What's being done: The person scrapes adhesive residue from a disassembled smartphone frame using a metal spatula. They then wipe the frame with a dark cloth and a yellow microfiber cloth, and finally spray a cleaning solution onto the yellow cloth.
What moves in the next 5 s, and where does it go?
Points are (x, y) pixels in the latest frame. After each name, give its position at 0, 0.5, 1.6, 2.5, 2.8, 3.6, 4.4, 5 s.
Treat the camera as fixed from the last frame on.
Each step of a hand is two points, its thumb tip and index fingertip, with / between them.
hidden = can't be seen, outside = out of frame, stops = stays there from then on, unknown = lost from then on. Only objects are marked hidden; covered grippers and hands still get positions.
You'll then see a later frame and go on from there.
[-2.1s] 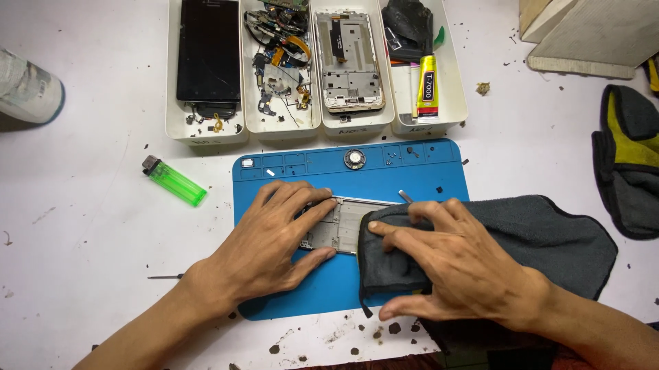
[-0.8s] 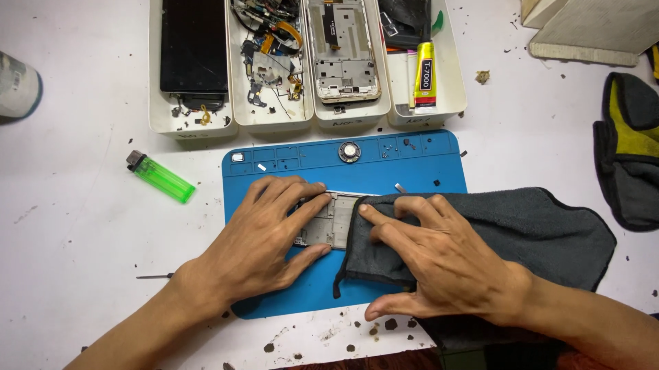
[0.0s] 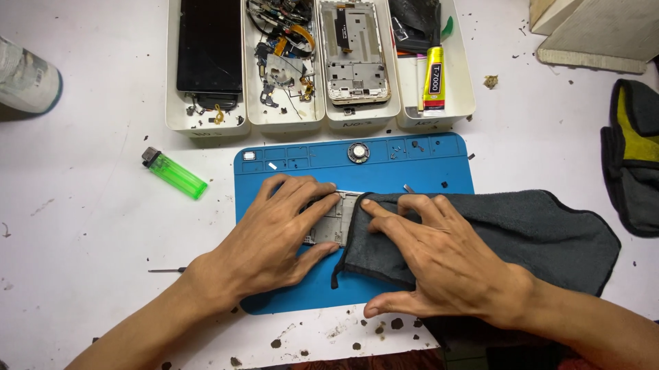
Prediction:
dark gray and yellow microfiber cloth: (499, 247) (496, 247) (498, 245) (509, 253) (497, 246) (504, 248) (506, 260) (532, 290)
left hand: (337, 248)/(340, 198) (335, 248)/(340, 197) (336, 248)/(339, 198) (336, 248)/(338, 198) (336, 247)/(339, 199) (337, 248)/(340, 198) (337, 248)/(338, 198) (394, 262)/(395, 221)
right hand: (368, 317)/(374, 228) (366, 316)/(367, 223) (369, 314)/(368, 214) (387, 304)/(386, 210) (370, 313)/(370, 220) (380, 308)/(378, 216) (380, 262)/(382, 223) (436, 233)/(416, 206)

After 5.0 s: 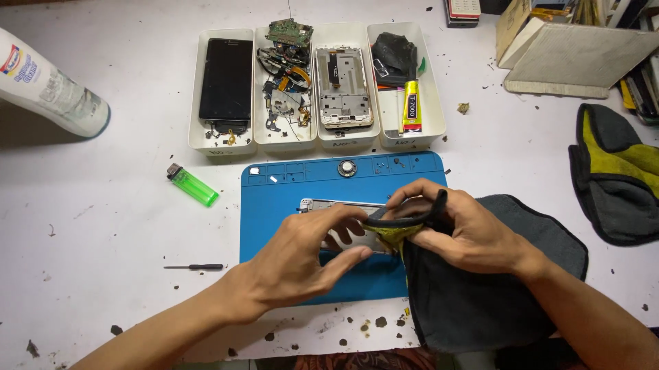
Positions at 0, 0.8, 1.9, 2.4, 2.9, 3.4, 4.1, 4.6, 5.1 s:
dark gray and yellow microfiber cloth: (484, 275) (493, 283) (516, 272) (512, 266) (501, 273) (492, 271) (478, 266) (476, 268) (472, 265)
left hand: (366, 253)/(367, 218) (386, 237)/(400, 217) (390, 228)/(391, 224) (395, 239)/(396, 226) (388, 223)/(373, 260) (330, 257)/(327, 191) (332, 251)/(331, 199) stops
right hand: (406, 231)/(389, 208) (422, 215)/(393, 190) (397, 240)/(386, 210) (403, 233)/(398, 222) (396, 240)/(389, 213) (389, 219)/(388, 207) (385, 221)/(377, 208) (382, 226)/(370, 214) (369, 224)/(360, 213)

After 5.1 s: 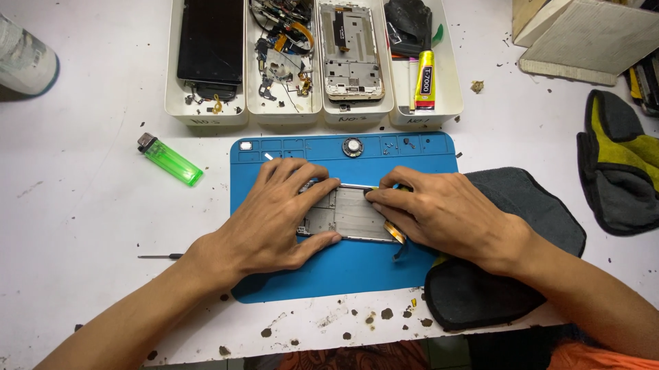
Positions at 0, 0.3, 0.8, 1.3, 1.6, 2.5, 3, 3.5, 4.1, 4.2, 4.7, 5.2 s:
dark gray and yellow microfiber cloth: (494, 257) (493, 255) (491, 253) (484, 245) (482, 241) (474, 234) (478, 232) (471, 239) (490, 248) (493, 247) (516, 236) (577, 223)
left hand: (339, 239)/(339, 184) (339, 239)/(338, 184) (339, 238)/(338, 185) (338, 238)/(337, 185) (338, 237)/(338, 184) (339, 239)/(338, 184) (338, 239)/(338, 184) (340, 240)/(339, 184) (434, 173)/(430, 164) (442, 160)/(443, 159) (491, 142)/(504, 139) (583, 184)/(586, 108)
right hand: (380, 209)/(370, 197) (387, 210)/(383, 197) (389, 203)/(385, 194) (391, 201)/(388, 198) (389, 203)/(383, 199) (374, 193)/(368, 193) (381, 205)/(376, 192) (384, 193)/(383, 189) (468, 208)/(436, 139) (485, 199)/(454, 140) (514, 215)/(517, 151) (644, 188)/(617, 92)

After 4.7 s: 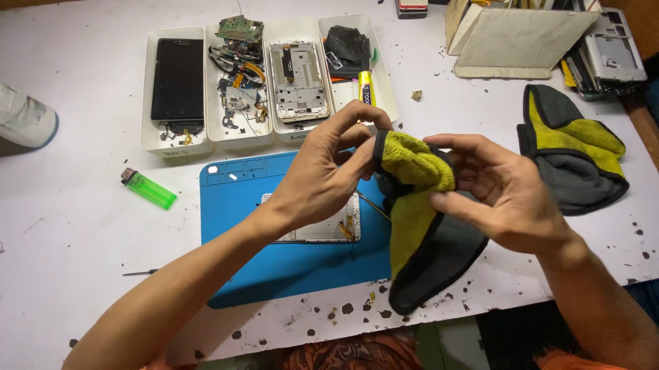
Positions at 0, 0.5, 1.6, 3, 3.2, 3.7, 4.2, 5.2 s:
dark gray and yellow microfiber cloth: (427, 218) (465, 198) (522, 192) (466, 198) (472, 205) (487, 169) (482, 170) (459, 184)
white spray bottle with orange trigger head: (21, 116) (21, 116) (21, 116) (21, 116) (21, 116) (21, 116) outside (341, 171)
left hand: (383, 139)/(391, 135) (445, 163)/(447, 103) (542, 147)/(575, 115) (448, 151)/(452, 121) (423, 160)/(428, 151) (27, 120)/outside outside (387, 185)/(415, 134)
right hand: (434, 201)/(428, 145) (512, 161)/(485, 86) (567, 154)/(573, 71) (446, 183)/(435, 140) (441, 186)/(429, 143) (492, 97)/(481, 105) (476, 106)/(450, 109) (470, 127)/(469, 81)

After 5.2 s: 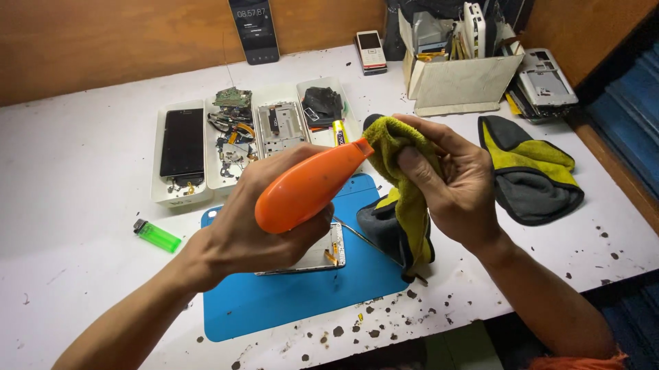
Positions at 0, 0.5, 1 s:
white spray bottle with orange trigger head: (304, 197) (324, 197) (305, 188)
left hand: (334, 203)/(349, 164) (354, 201)/(363, 162) (339, 197)/(346, 150)
right hand: (402, 155)/(398, 121) (400, 177)/(392, 148) (398, 167)/(380, 151)

